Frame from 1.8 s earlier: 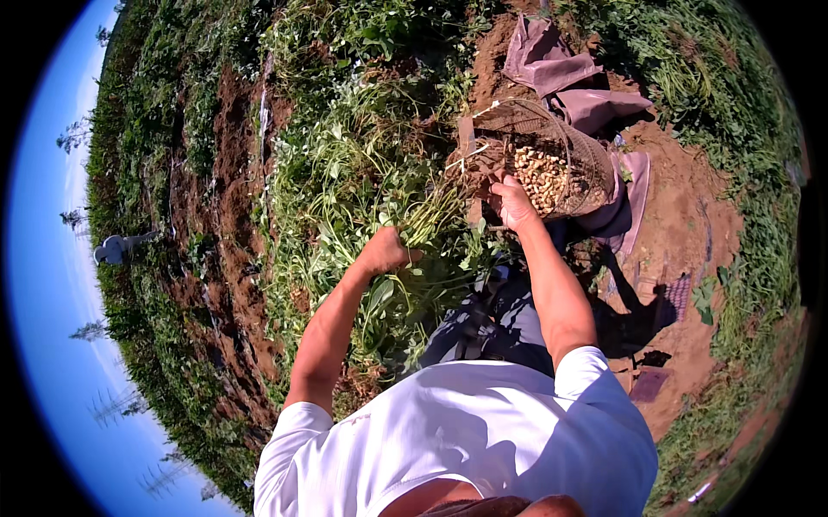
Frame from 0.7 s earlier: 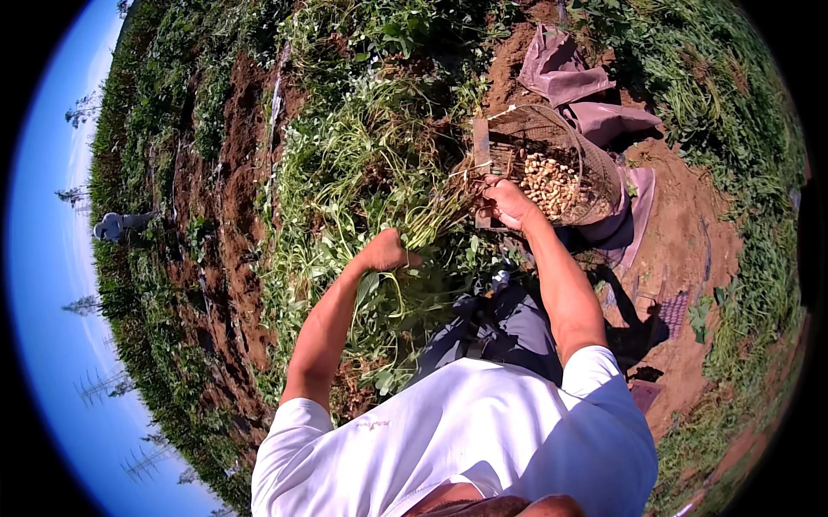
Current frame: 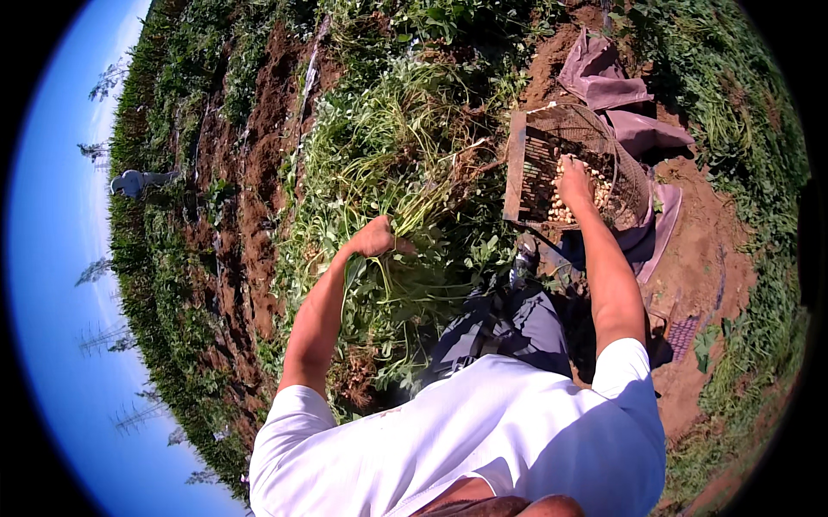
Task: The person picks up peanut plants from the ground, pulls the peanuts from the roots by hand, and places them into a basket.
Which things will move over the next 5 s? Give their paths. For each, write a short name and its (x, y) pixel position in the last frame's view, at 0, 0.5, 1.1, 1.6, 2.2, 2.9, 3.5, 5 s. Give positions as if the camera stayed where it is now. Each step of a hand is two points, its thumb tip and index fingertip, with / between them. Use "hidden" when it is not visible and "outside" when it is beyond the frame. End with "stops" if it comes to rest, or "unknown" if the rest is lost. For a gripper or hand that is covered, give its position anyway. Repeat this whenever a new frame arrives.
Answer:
bunch of leafy peanut plants: (404, 222) (400, 212) (405, 216) (419, 212) (435, 214) (396, 215) (384, 200) (291, 221)
left hand: (411, 250)/(414, 233) (401, 238)/(404, 222) (417, 239)/(412, 219) (422, 238)/(415, 229) (448, 233)/(437, 222) (433, 236)/(431, 211) (419, 220)/(428, 196) (281, 233)/(292, 225)
right hand: (563, 179)/(564, 162) (459, 179)/(448, 171) (464, 195)/(454, 186) (469, 191)/(464, 187) (502, 180)/(499, 177) (545, 178)/(549, 170) (498, 179)/(503, 176) (313, 239)/(327, 207)

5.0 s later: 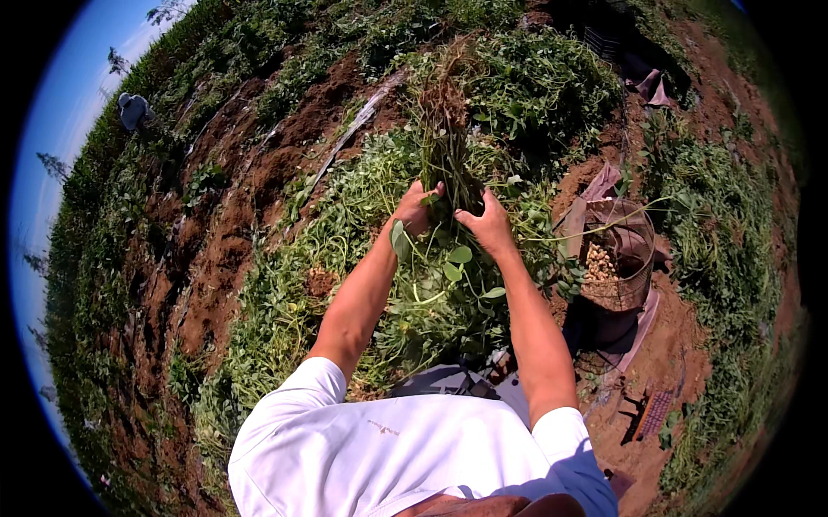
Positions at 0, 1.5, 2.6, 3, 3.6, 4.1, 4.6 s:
bunch of leafy peanut plants: (446, 181) (513, 200) (519, 217) (479, 217) (485, 242) (491, 260) (682, 359)
left hand: (440, 183)/(448, 185) (527, 215)/(510, 177) (531, 240)/(537, 249) (428, 229)/(439, 220) (450, 247)/(463, 241) (464, 255)/(480, 251) (511, 332)/(524, 322)
right hand: (461, 210)/(480, 190) (511, 261)/(527, 228) (516, 261)/(530, 232) (489, 319)/(485, 306) (503, 297)/(511, 273) (510, 303)/(511, 276) (729, 360)/(732, 349)

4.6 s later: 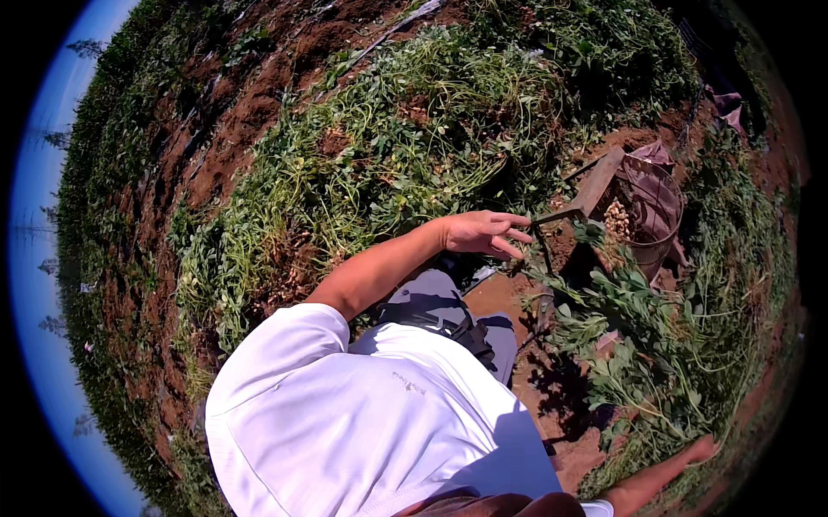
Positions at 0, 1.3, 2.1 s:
left hand: (502, 226)/(520, 227) (332, 373)/(332, 375) (383, 227)/(382, 220)
right hand: (702, 393)/(708, 385) (492, 195)/(493, 198) (490, 169)/(497, 164)

